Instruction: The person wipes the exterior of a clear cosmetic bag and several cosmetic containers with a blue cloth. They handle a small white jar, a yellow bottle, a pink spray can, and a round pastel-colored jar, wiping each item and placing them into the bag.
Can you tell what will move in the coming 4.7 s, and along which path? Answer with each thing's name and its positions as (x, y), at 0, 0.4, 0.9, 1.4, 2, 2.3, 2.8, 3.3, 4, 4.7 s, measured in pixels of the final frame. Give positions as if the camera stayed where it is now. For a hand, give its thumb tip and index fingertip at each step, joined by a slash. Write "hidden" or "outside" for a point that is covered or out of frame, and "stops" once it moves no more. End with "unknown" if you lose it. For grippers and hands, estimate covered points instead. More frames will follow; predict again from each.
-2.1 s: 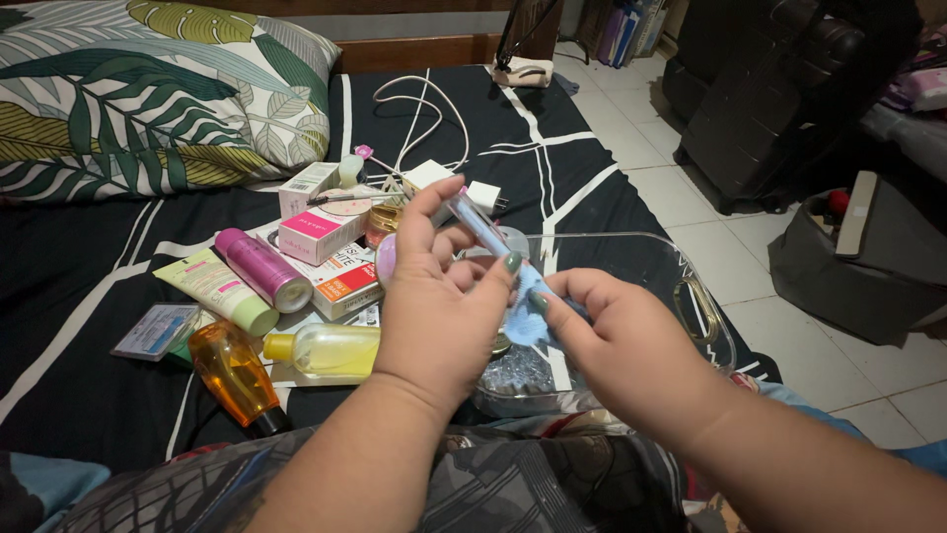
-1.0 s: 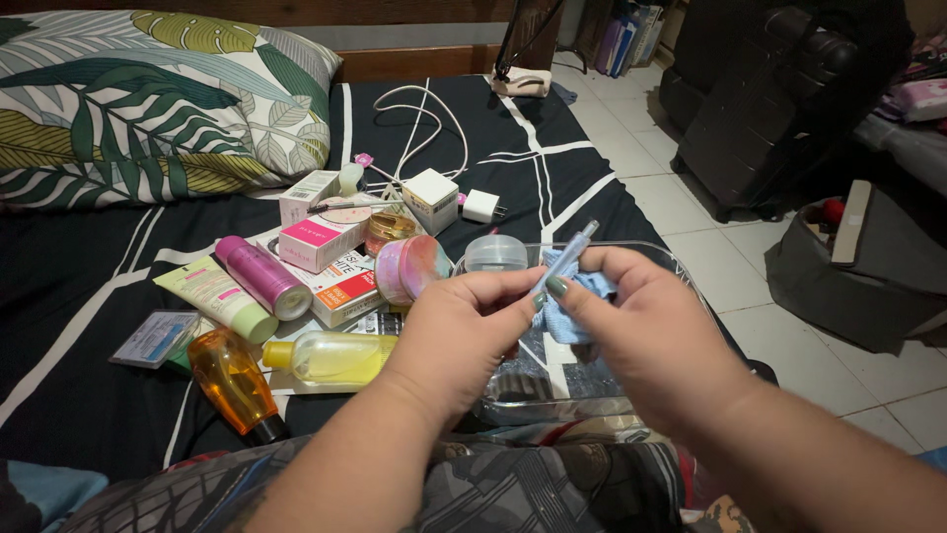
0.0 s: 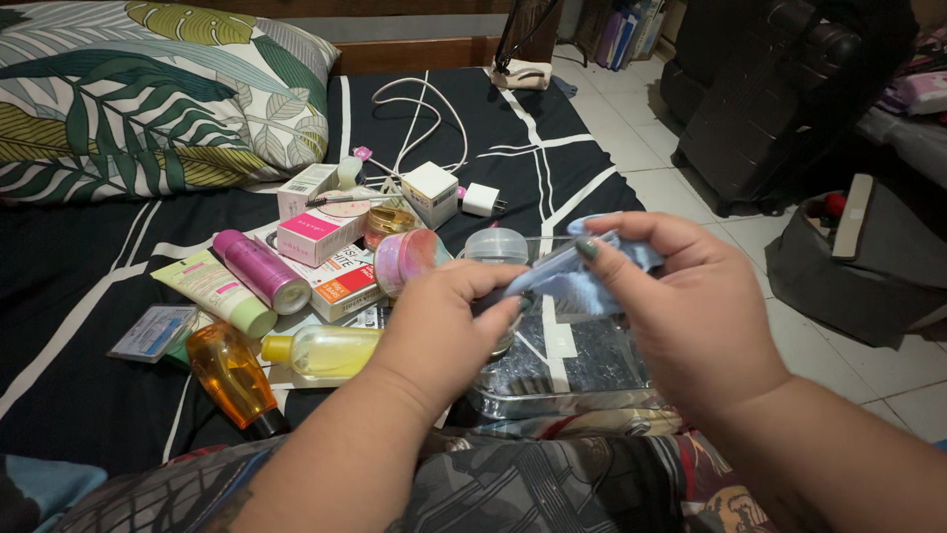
light blue cloth: (589, 281) (594, 276) (580, 284) (551, 303) (579, 297) (610, 256) (523, 221) (507, 235) (516, 219) (519, 223)
slim pale blue cosmetic pen: (553, 264) (553, 262) (521, 286) (508, 302) (526, 303) stops
yellow bottle: (329, 351) (329, 351) (329, 351) (270, 349) (284, 341) (373, 242) (478, 278) (494, 319) (502, 317) (488, 270)
left hand: (518, 307)/(525, 273) (513, 304)/(513, 270) (448, 307)/(453, 276) (372, 367)/(367, 331) (376, 322)/(349, 298) (395, 270)/(320, 219) (465, 225)/(459, 215) (460, 234)/(480, 224) (459, 224)/(504, 222) (482, 228)/(516, 210)
right hand: (596, 252)/(583, 237) (604, 248)/(597, 240) (574, 260)/(564, 246) (542, 289)/(539, 268) (577, 270)/(565, 256) (603, 258)/(602, 202) (547, 271)/(521, 207) (525, 319)/(484, 287) (533, 298)/(500, 241) (547, 298)/(508, 251)

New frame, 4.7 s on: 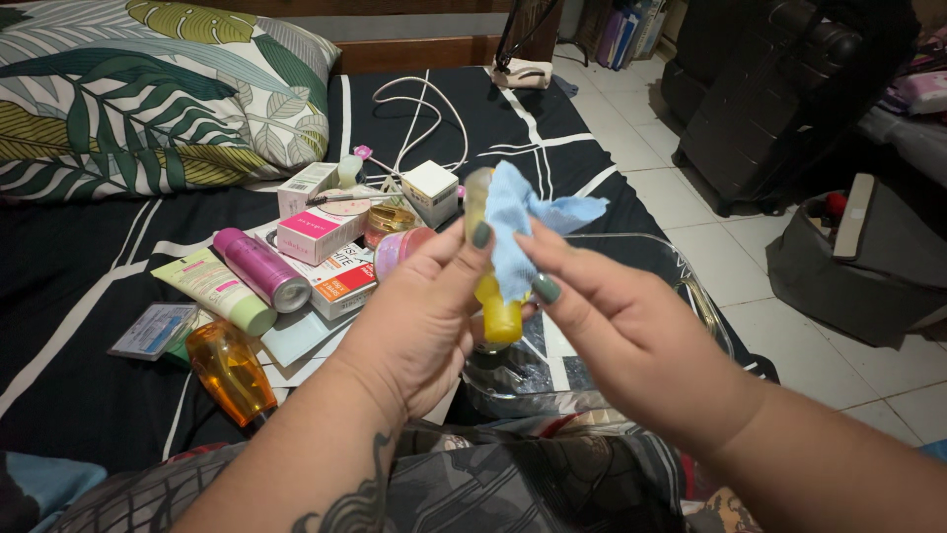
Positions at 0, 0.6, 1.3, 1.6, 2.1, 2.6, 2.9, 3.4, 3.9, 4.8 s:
light blue cloth: (521, 222) (548, 196) (536, 225) (516, 227) (528, 219) (570, 208) (601, 195) (580, 204) (519, 261) (577, 210)
yellow bottle: (491, 266) (508, 270) (505, 249) (491, 251) (492, 244) (511, 229) (543, 261) (533, 266) (522, 209) (528, 227)
left hand: (484, 227)/(518, 209) (516, 257)/(538, 243) (512, 256)/(535, 254) (499, 252)/(525, 246) (497, 247)/(499, 223) (473, 229)/(458, 213) (523, 281)/(526, 270) (535, 277)/(548, 283) (486, 228)/(534, 266) (502, 236)/(539, 267)
right hand: (549, 297)/(510, 250) (560, 272)/(526, 215) (569, 287)/(529, 249) (552, 321)/(509, 255) (568, 282)/(528, 240) (603, 237)/(584, 223) (642, 204)/(622, 202) (589, 282)/(585, 259) (547, 374)/(538, 344) (569, 274)/(550, 216)

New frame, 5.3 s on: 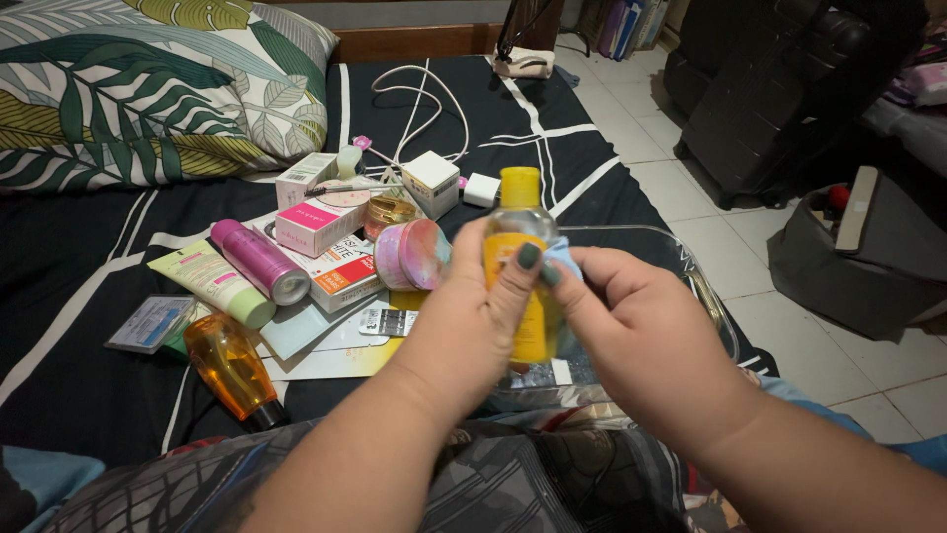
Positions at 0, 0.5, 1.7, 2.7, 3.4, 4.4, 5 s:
light blue cloth: (561, 261) (560, 341) (555, 353) (551, 358) (546, 363) (545, 342) (520, 216)
yellow bottle: (521, 266) (496, 263) (503, 340) (489, 287) stops
pink spray can: (259, 261) (259, 261) (259, 261) (259, 261) (250, 250) (253, 215) (506, 180)
left hand: (536, 250)/(514, 220) (510, 270)/(489, 220) (506, 356)/(494, 307) (489, 326)/(470, 252) (322, 290)/(298, 269) (292, 236)/(262, 228) (493, 232)/(526, 213)
right hand: (555, 280)/(532, 281) (558, 300)/(550, 312) (554, 336)/(547, 333) (551, 344)/(542, 340) (546, 346)/(542, 348) (553, 300)/(542, 307) (541, 292)/(505, 233)

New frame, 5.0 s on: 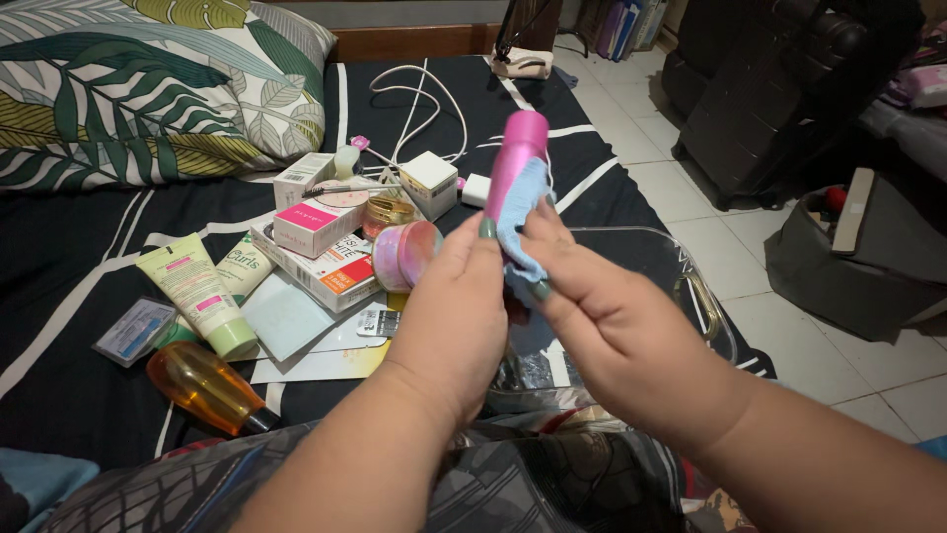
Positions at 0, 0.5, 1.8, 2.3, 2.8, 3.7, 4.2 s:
light blue cloth: (524, 219) (573, 186) (611, 233) (648, 256) (636, 280) (603, 228) (570, 307)
pink spray can: (515, 185) (568, 206) (589, 240) (618, 246) (595, 249) (578, 255) (522, 238)
left hand: (496, 235)/(529, 216) (569, 261)/(561, 234) (576, 250)/(579, 288) (591, 243)/(637, 333) (589, 268)/(624, 302) (584, 253)/(601, 260) (562, 244)/(517, 221)
right hand: (545, 297)/(508, 237) (583, 248)/(558, 170) (633, 201)/(593, 221) (656, 155)/(614, 180) (646, 188)/(636, 195) (614, 212)/(582, 171) (575, 270)/(550, 244)

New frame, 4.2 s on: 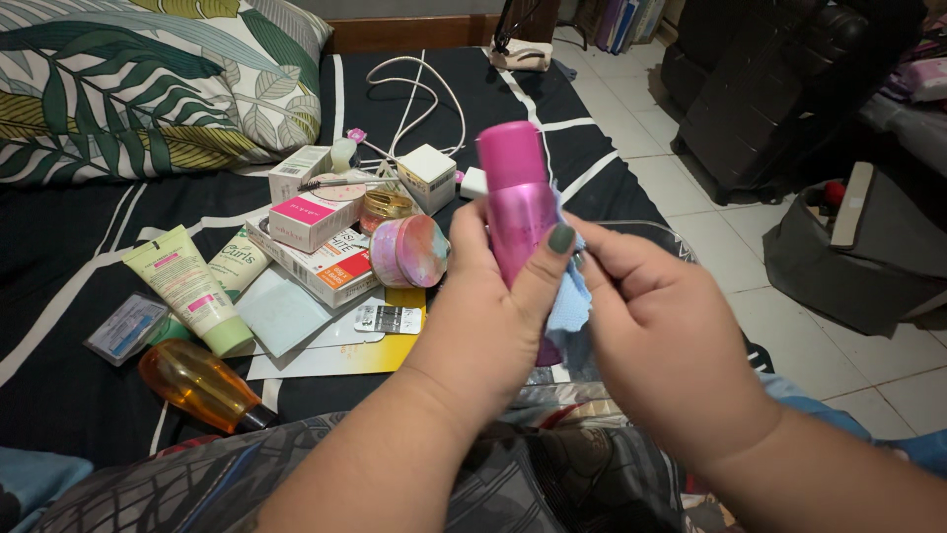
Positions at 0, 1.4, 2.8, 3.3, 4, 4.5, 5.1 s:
light blue cloth: (570, 301) (699, 246) (636, 298) (550, 187) (540, 220) (535, 257) (618, 172)
pink spray can: (522, 230) (644, 201) (549, 267) stops
round pastel-colored jar: (408, 250) (413, 252) (393, 212) (497, 187) (513, 244) (559, 319) (551, 218)
left hand: (562, 237)/(516, 213) (414, 267)/(404, 253) (389, 233)/(381, 206) (494, 210)/(490, 191) (504, 222)/(513, 226) (550, 289)/(552, 270) (523, 241)/(535, 214)
right hand: (575, 263)/(549, 237) (647, 186)/(664, 172) (596, 260)/(602, 214) (591, 252)/(552, 182) (572, 293)/(516, 240) (589, 282)/(530, 246) (630, 196)/(584, 202)

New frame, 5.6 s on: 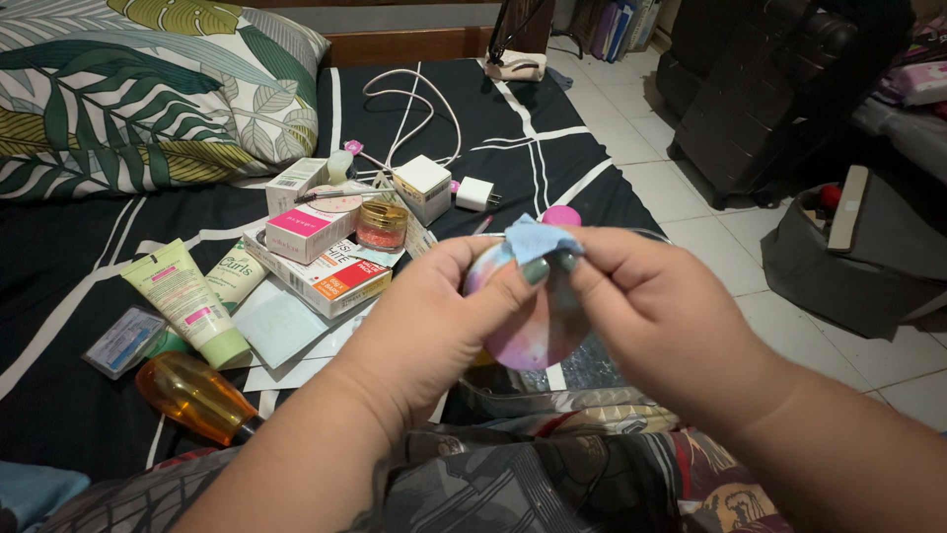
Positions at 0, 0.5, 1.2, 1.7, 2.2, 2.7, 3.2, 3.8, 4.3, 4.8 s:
light blue cloth: (540, 243) (562, 261) (583, 236) (590, 248) (560, 242) (615, 232) (565, 217) (578, 245) (603, 234) (588, 212)
round pastel-colored jar: (528, 306) (495, 222) (501, 236) (516, 215) (495, 239) (537, 236) (497, 224) (524, 251) (573, 277) (546, 270)
left hand: (532, 272)/(534, 261) (439, 205)/(506, 201) (497, 226)/(498, 211) (488, 221)/(513, 216) (483, 208)/(477, 226) (559, 267)/(495, 174) (523, 232)/(485, 175) (572, 297)/(523, 206) (563, 279)/(572, 253) (571, 287)/(555, 238)
right hand: (570, 272)/(531, 260) (575, 295)/(548, 280) (583, 284)/(555, 258) (581, 289)/(552, 259) (569, 315)/(542, 285) (616, 274)/(579, 260) (583, 318)/(544, 238) (605, 279)/(559, 235) (625, 237)/(573, 216) (611, 226)/(564, 232)

